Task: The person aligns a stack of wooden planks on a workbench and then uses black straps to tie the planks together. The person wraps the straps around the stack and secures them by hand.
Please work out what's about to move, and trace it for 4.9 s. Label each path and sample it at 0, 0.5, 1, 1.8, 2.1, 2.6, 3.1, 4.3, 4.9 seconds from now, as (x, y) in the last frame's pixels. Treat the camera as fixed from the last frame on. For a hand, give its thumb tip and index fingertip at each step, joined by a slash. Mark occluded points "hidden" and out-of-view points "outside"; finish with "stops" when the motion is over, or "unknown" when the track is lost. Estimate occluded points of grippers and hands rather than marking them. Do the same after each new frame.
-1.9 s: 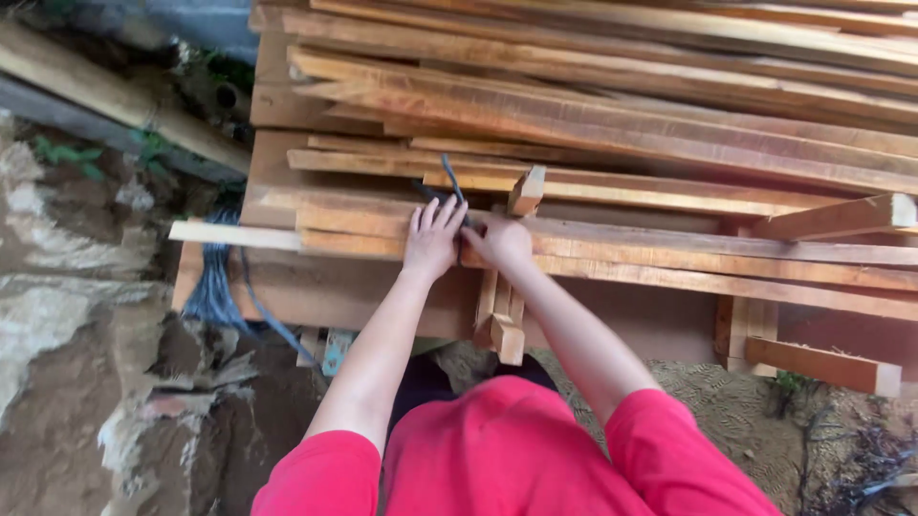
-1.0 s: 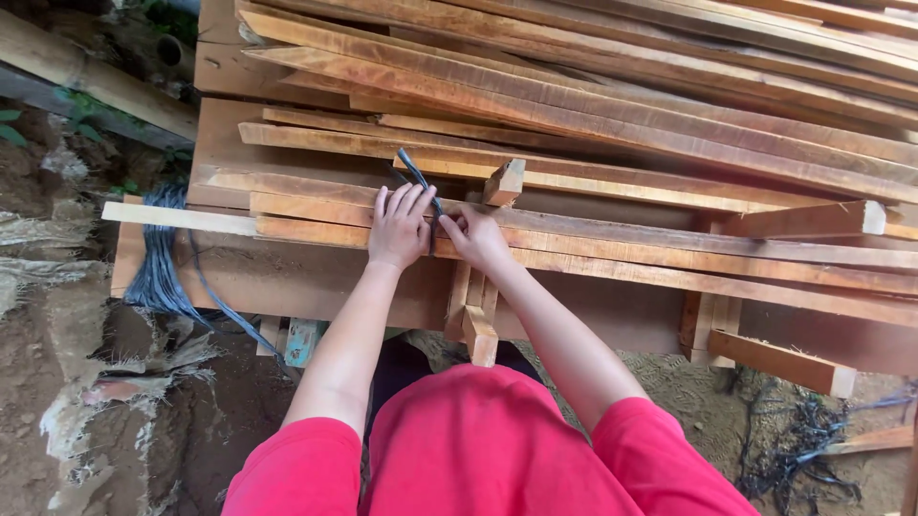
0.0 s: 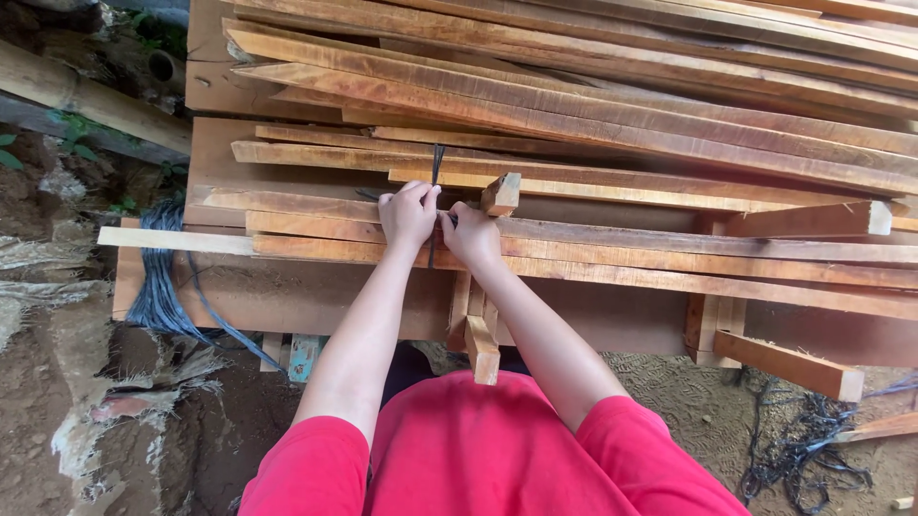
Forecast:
black plastic strap: (224, 324) (224, 324) (224, 324) (224, 324) (224, 324) (224, 324) (224, 324) (304, 303) (457, 240)
left hand: (440, 188)/(436, 192) (437, 186)/(438, 195) (437, 186)/(432, 199) (427, 182)/(423, 179) (435, 224)/(436, 205) (440, 226)/(435, 206) (427, 223)/(426, 198) (321, 326)/(319, 317) (463, 244)/(463, 241)
right hand: (443, 215)/(452, 220) (437, 218)/(444, 214) (442, 216)/(453, 214) (440, 221)/(452, 220) (435, 193)/(440, 190) (429, 187)/(429, 188) (430, 182)/(436, 173) (267, 280)/(277, 273) (491, 232)/(483, 233)

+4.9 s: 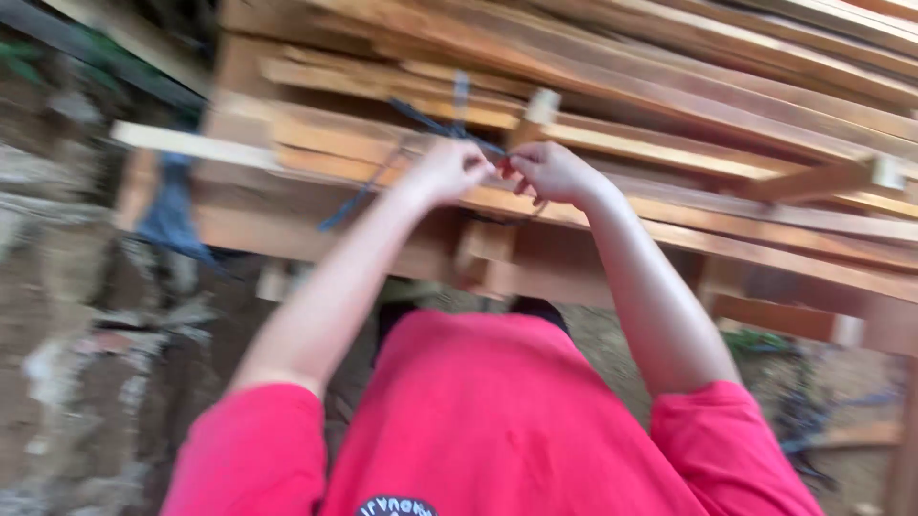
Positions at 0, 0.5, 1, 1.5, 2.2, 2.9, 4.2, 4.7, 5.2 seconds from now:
black plastic strap: (480, 165) (745, 193) (731, 193) (723, 185) (721, 192) (700, 207) (653, 206) (656, 208) (670, 196)
bundle of wooden planks: (602, 208) (622, 205) (631, 217) (629, 219) stops
left hand: (485, 171)/(485, 171) (645, 256)/(659, 183) (637, 250)/(656, 185) (635, 253)/(651, 187) (637, 256)/(653, 190) (689, 202)/(691, 217) (660, 195)/(617, 199) (684, 215)/(641, 218) (683, 201)/(677, 203)
right hand: (514, 162)/(505, 167) (727, 233)/(719, 226) (723, 220)/(719, 215) (723, 219)/(720, 214) (717, 227)/(723, 216) (699, 243)/(690, 236) (645, 262)/(631, 270) (615, 264)/(618, 267) (617, 282)/(613, 291)

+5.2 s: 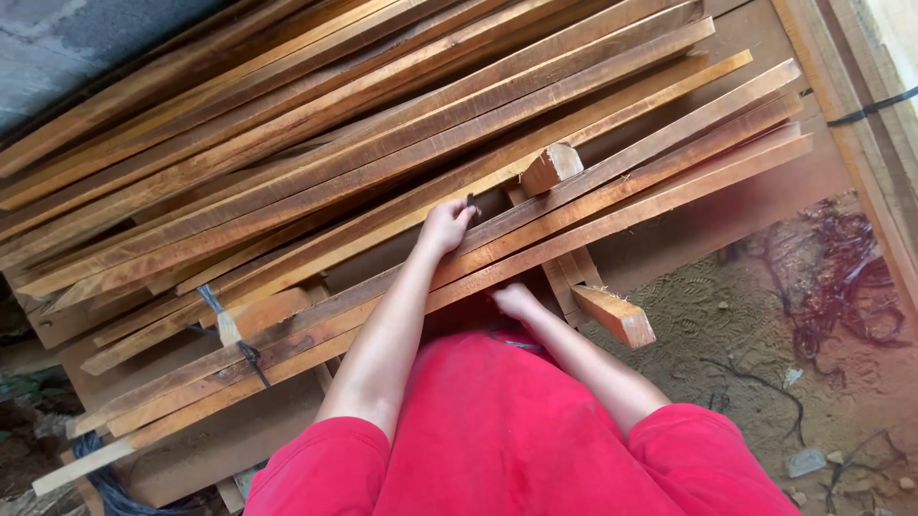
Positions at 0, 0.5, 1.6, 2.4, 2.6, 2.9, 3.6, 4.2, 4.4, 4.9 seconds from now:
black plastic strap: (472, 205) (533, 330) (485, 215) (474, 218) (469, 213) (472, 217) (474, 218) (467, 213) (476, 208) (476, 211)
left hand: (476, 212)/(477, 211) (462, 227)/(462, 224) (472, 229)/(470, 221) (472, 225)/(473, 226) (465, 220)/(478, 223) (462, 218)/(473, 219) (467, 219)/(478, 221) (435, 212)/(439, 214) (478, 197)/(484, 211) (476, 213)/(478, 211)
right hand: (492, 298)/(497, 304) (493, 261)/(499, 291) (453, 151)/(453, 169) (487, 230)/(485, 219) (479, 234)/(482, 223) (490, 227)/(491, 226) (484, 228)/(477, 227) (475, 218)/(469, 228) (477, 215)/(473, 235) (483, 204)/(480, 215)

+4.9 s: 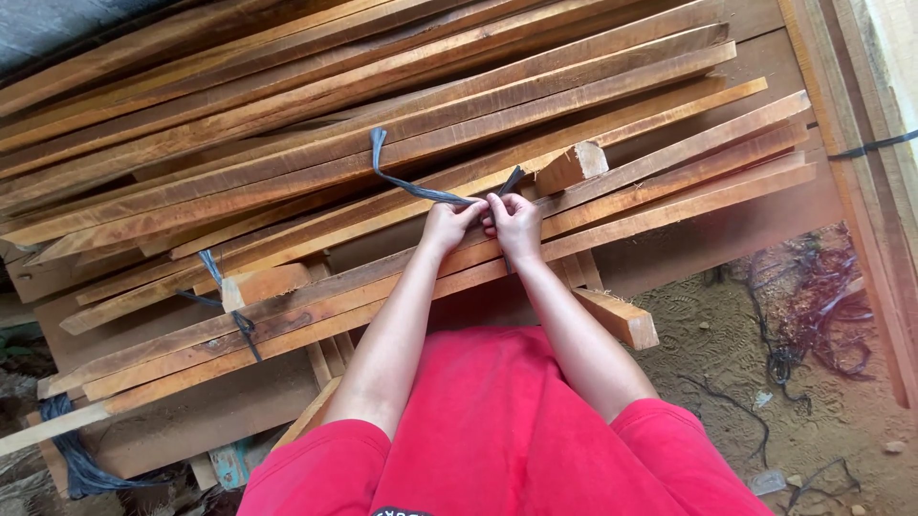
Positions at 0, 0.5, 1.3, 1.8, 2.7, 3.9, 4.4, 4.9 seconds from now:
black plastic strap: (485, 204) (469, 209) (481, 206) (478, 209) (479, 201) (480, 225) (481, 215) (478, 227)
left hand: (484, 206)/(485, 205) (475, 203)/(476, 211) (482, 211)/(483, 206) (479, 207)/(479, 205) (477, 188)/(482, 202) (480, 198)/(488, 214) (466, 194)/(479, 208) (468, 186)/(479, 204)
right hand: (492, 197)/(489, 208) (480, 219)/(479, 193) (485, 203)/(491, 201) (490, 221)/(484, 211) (478, 207)/(474, 210) (481, 247)/(483, 245) (487, 214)/(480, 232) (478, 245)/(483, 247)

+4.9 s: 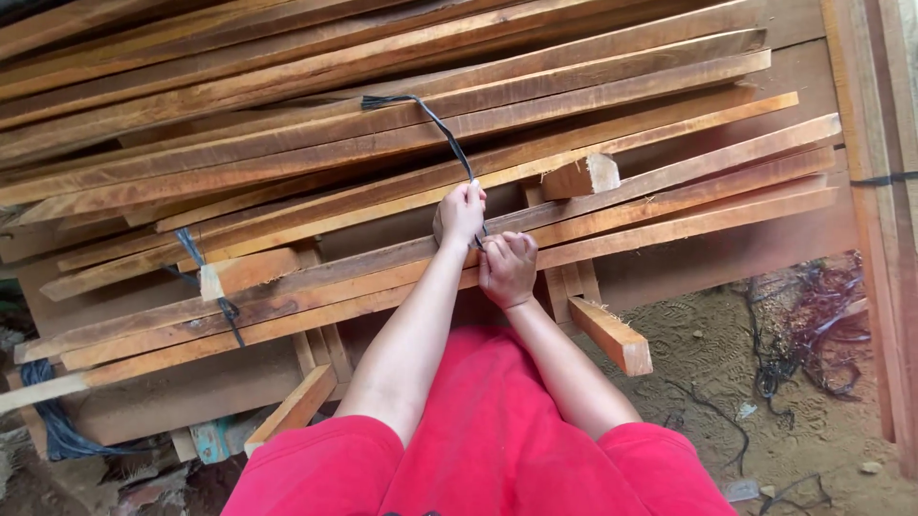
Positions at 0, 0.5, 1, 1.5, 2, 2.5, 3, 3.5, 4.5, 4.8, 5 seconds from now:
black plastic strap: (480, 229) (482, 237) (479, 233) (479, 217) (485, 232) (475, 210) (486, 212) stops
left hand: (473, 185)/(483, 204) (488, 219)/(489, 226) (479, 199)/(486, 217) (474, 201)/(483, 217) (475, 196)/(484, 212) (468, 199)/(474, 212) (455, 179)/(469, 194) (485, 206)/(486, 219) (487, 204)/(485, 217) (492, 214)/(485, 218) (490, 215)/(484, 219)
right hand: (478, 248)/(483, 251) (478, 249)/(483, 250) (479, 251)/(482, 251) (483, 225)/(483, 243) (489, 243)/(486, 253) (480, 211)/(488, 214) (489, 211)/(480, 218) (487, 209)/(479, 224) (490, 209)/(483, 218) (488, 211)/(485, 215) (487, 223)/(499, 215)

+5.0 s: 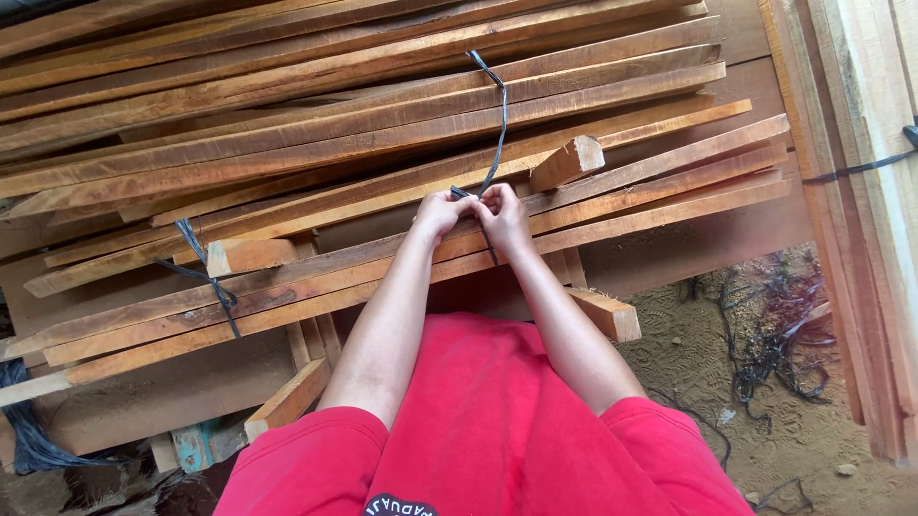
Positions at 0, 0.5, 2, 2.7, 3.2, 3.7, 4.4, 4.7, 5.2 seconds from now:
left hand: (475, 201)/(469, 206) (477, 202)/(473, 204) (470, 181)/(466, 188) (479, 189)/(481, 198) (473, 187)/(479, 194) (471, 183)/(474, 189) (460, 178)/(469, 187) (468, 180)/(474, 191) (397, 229)/(389, 230)
right hand: (474, 204)/(485, 198) (482, 207)/(481, 203) (481, 218)/(489, 224) (483, 218)/(483, 221) (495, 214)/(489, 215) (494, 206)/(484, 215) (471, 224)/(475, 234) (473, 236)/(473, 233) (446, 224)/(449, 213)

